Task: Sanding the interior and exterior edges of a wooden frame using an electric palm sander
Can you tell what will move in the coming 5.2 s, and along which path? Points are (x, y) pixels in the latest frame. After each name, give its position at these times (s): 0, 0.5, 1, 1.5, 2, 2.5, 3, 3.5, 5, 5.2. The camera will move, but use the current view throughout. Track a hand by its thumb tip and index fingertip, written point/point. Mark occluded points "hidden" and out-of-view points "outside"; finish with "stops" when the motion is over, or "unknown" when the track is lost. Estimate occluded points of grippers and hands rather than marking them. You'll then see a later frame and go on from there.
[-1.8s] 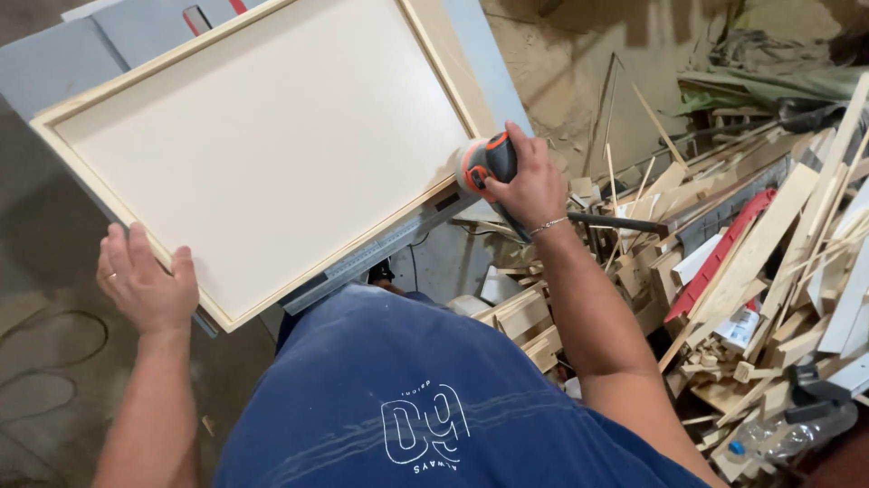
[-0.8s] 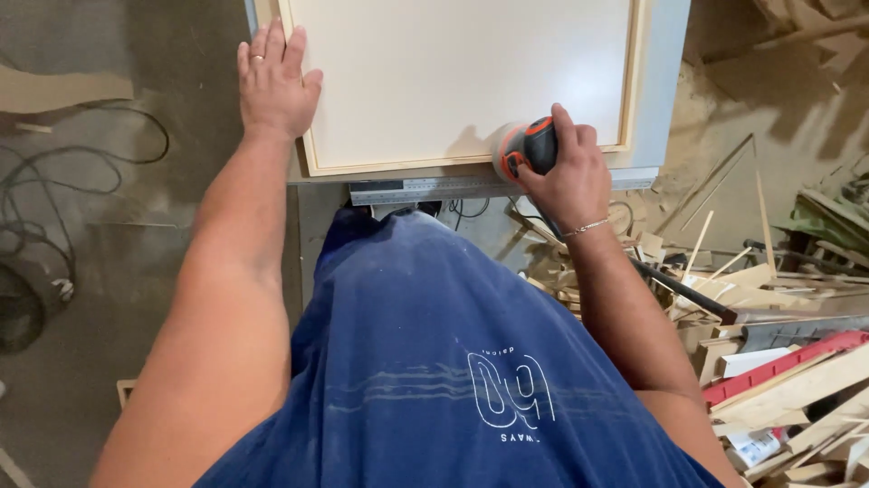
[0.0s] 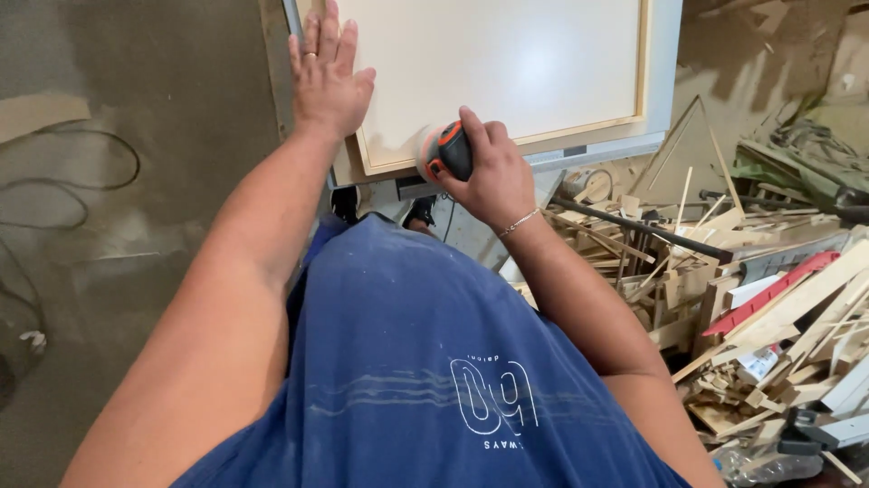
orange and black electric palm sander: (445, 153) (419, 155) (531, 132) (615, 119) (617, 120) (509, 136) (405, 151) (419, 153) (641, 124) (631, 124)
left hand: (370, 72)/(352, 20) (364, 67)/(346, 14) (365, 64)/(348, 13) (367, 65)/(350, 16) (370, 63)/(349, 13) (372, 63)/(348, 11) (370, 63)/(348, 10) (367, 58)/(345, 5) stops
right hand: (442, 173)/(463, 112) (418, 175)/(436, 116) (532, 140)/(570, 90) (622, 117)/(666, 74) (622, 123)/(660, 76) (507, 155)/(534, 98) (401, 173)/(416, 113) (416, 176)/(434, 115) (641, 124)/(685, 93) (629, 126)/(669, 93)

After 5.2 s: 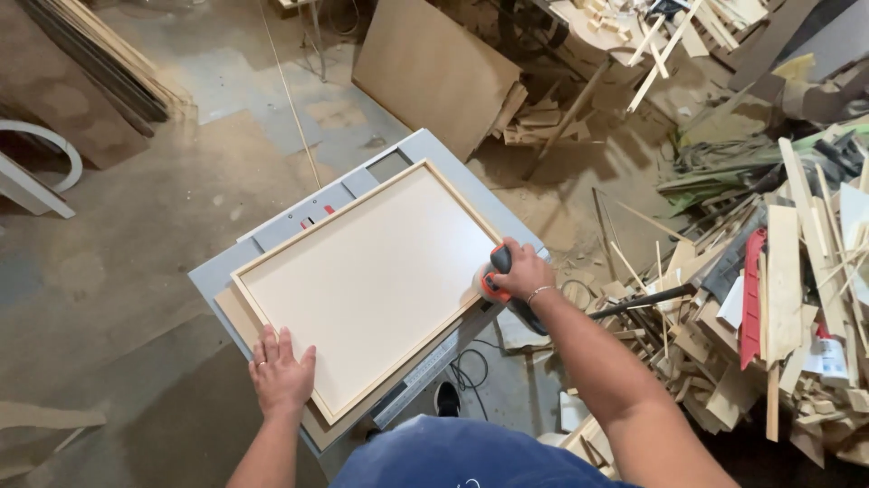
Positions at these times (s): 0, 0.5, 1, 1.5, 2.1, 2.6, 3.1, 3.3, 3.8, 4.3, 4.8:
orange and black electric palm sander: (497, 277) (424, 330) (352, 388) (368, 373) (415, 320) (463, 287) (506, 267) (501, 273) (438, 322) (359, 392) (352, 401)
right hand: (495, 280)/(505, 246) (419, 345)/(421, 302) (355, 410)/(344, 363) (367, 398)/(358, 349) (411, 341)/(412, 295) (460, 298)/(467, 259) (503, 272)/(514, 237) (499, 279)/(509, 242) (439, 337)/(439, 293) (362, 413)/(347, 364) (357, 422)/(343, 373)

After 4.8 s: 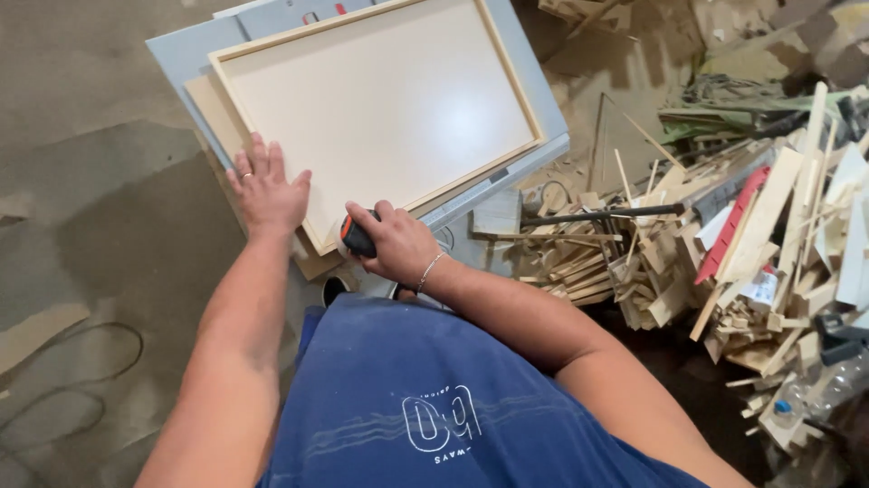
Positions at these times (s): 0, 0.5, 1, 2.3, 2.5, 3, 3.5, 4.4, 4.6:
orange and black electric palm sander: (357, 235) (443, 182) (506, 151) (427, 196) (380, 221) (360, 237) (464, 173) (565, 133) (574, 122)
left hand: (311, 174)/(275, 147) (314, 174)/(278, 146) (317, 173)/(282, 147) (320, 175)/(281, 150) (318, 174)/(282, 150) (315, 175)/(279, 149) (316, 173)/(281, 149) (452, 163)/(410, 140) (454, 163)/(414, 140)
right hand: (360, 256)/(351, 203) (440, 198)/(453, 150) (504, 160)/(525, 118) (427, 215)/(431, 163) (380, 241)/(376, 189) (360, 257)/(351, 205) (461, 184)/(476, 137) (564, 141)/(581, 100) (574, 132)/(588, 90)

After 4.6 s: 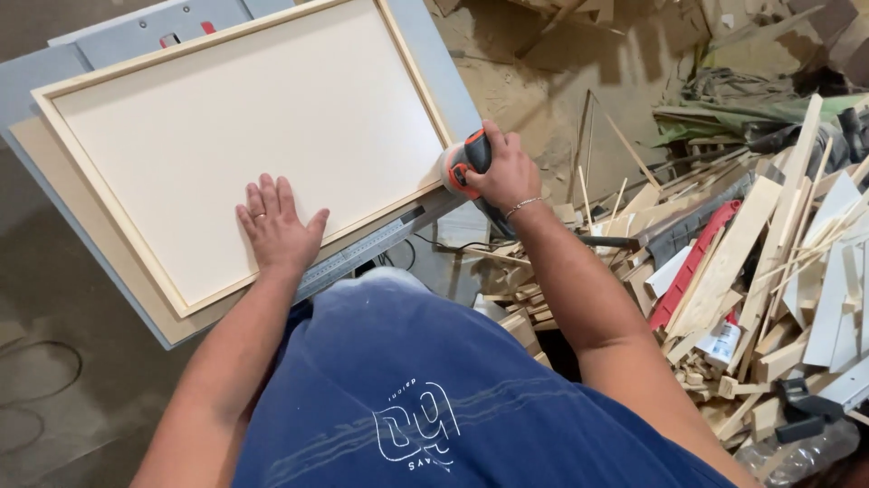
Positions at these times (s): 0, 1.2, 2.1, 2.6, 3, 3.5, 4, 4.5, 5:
orange and black electric palm sander: (468, 164) (406, 28) (391, 7) (425, 71) (457, 128) (457, 178) (409, 208) (448, 185) (458, 192)
left hand: (327, 213)/(282, 185) (328, 212)/(285, 180) (326, 209)/(282, 179) (325, 208)/(278, 180) (329, 211)/(281, 186) (329, 210)/(282, 187) (326, 211)/(280, 187) (325, 215)/(278, 189) (224, 234)/(154, 224)
right hand: (467, 176)/(484, 126) (403, 26)/outside (395, 1)/outside (432, 80)/(419, 20) (464, 146)/(458, 89) (462, 197)/(460, 142) (416, 229)/(403, 174) (447, 201)/(454, 149) (458, 209)/(466, 151)

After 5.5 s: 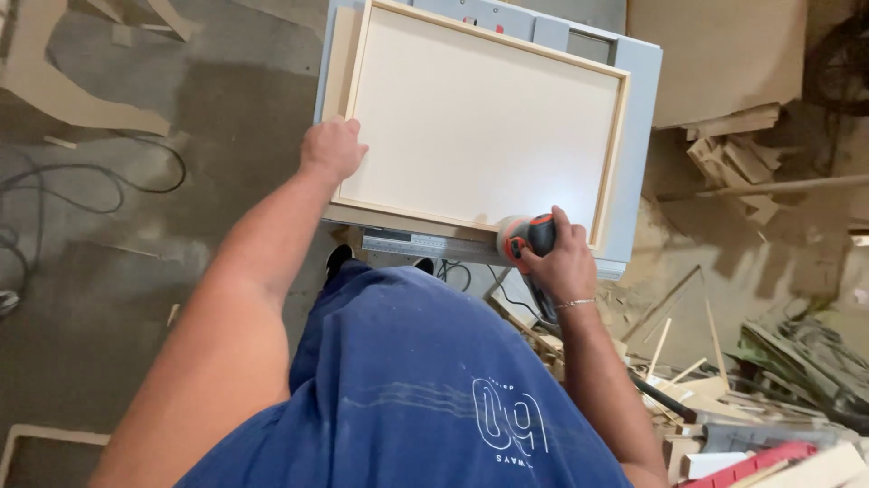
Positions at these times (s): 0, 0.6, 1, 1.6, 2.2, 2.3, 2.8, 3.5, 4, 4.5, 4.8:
orange and black electric palm sander: (527, 240) (431, 220) (377, 205) (335, 194) (446, 209) (465, 214) (544, 237) (598, 252) (512, 241) (397, 216) (340, 208)
left hand: (369, 152)/(351, 141) (350, 142)/(361, 128) (355, 145)/(366, 133) (352, 146)/(363, 136) (345, 143)/(355, 133) (343, 144)/(353, 133) (347, 143)/(350, 130) (351, 153)/(351, 121) (346, 153)/(350, 119) (344, 151)/(346, 114) (342, 150)/(343, 111)
right hand: (522, 254)/(555, 211) (426, 235)/(455, 187) (372, 224)/(395, 173) (330, 212)/(352, 161) (438, 219)/(475, 179) (457, 223)/(495, 184) (542, 243)/(581, 211) (596, 252)/(637, 228) (505, 247)/(545, 214) (394, 234)/(415, 187) (333, 224)/(349, 177)

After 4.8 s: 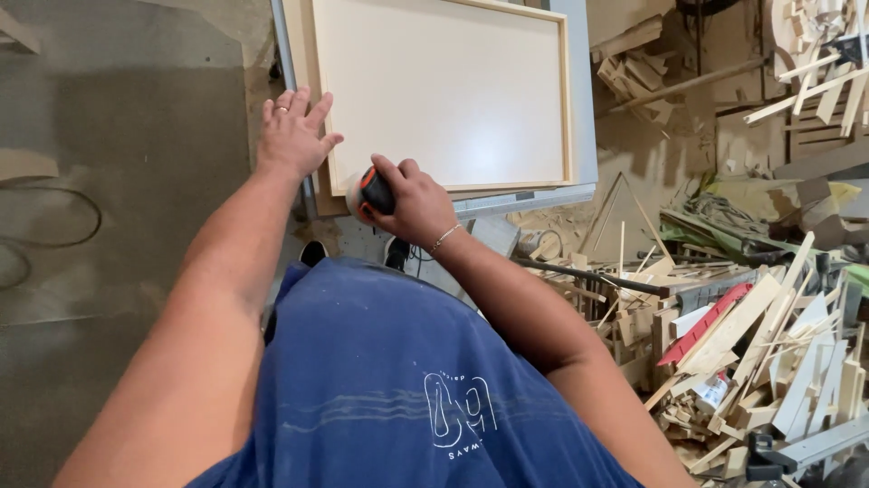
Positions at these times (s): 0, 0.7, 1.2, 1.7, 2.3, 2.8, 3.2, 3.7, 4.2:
orange and black electric palm sander: (372, 194) (377, 189) (502, 179) (579, 182) (600, 147) (603, 88) (597, 44) (595, 13) outside
left hand: (342, 134)/(328, 93) (332, 131)/(320, 93) (329, 132)/(318, 94) (338, 129)/(325, 98) (453, 169)/(420, 135) (452, 170)/(420, 130) stops
right hand: (368, 212)/(374, 160) (371, 208)/(380, 153) (499, 188)/(526, 146) (577, 185)/(605, 155) (597, 152)/(620, 118) (603, 91)/(622, 55) (598, 42)/(616, 7) (600, 2)/outside outside

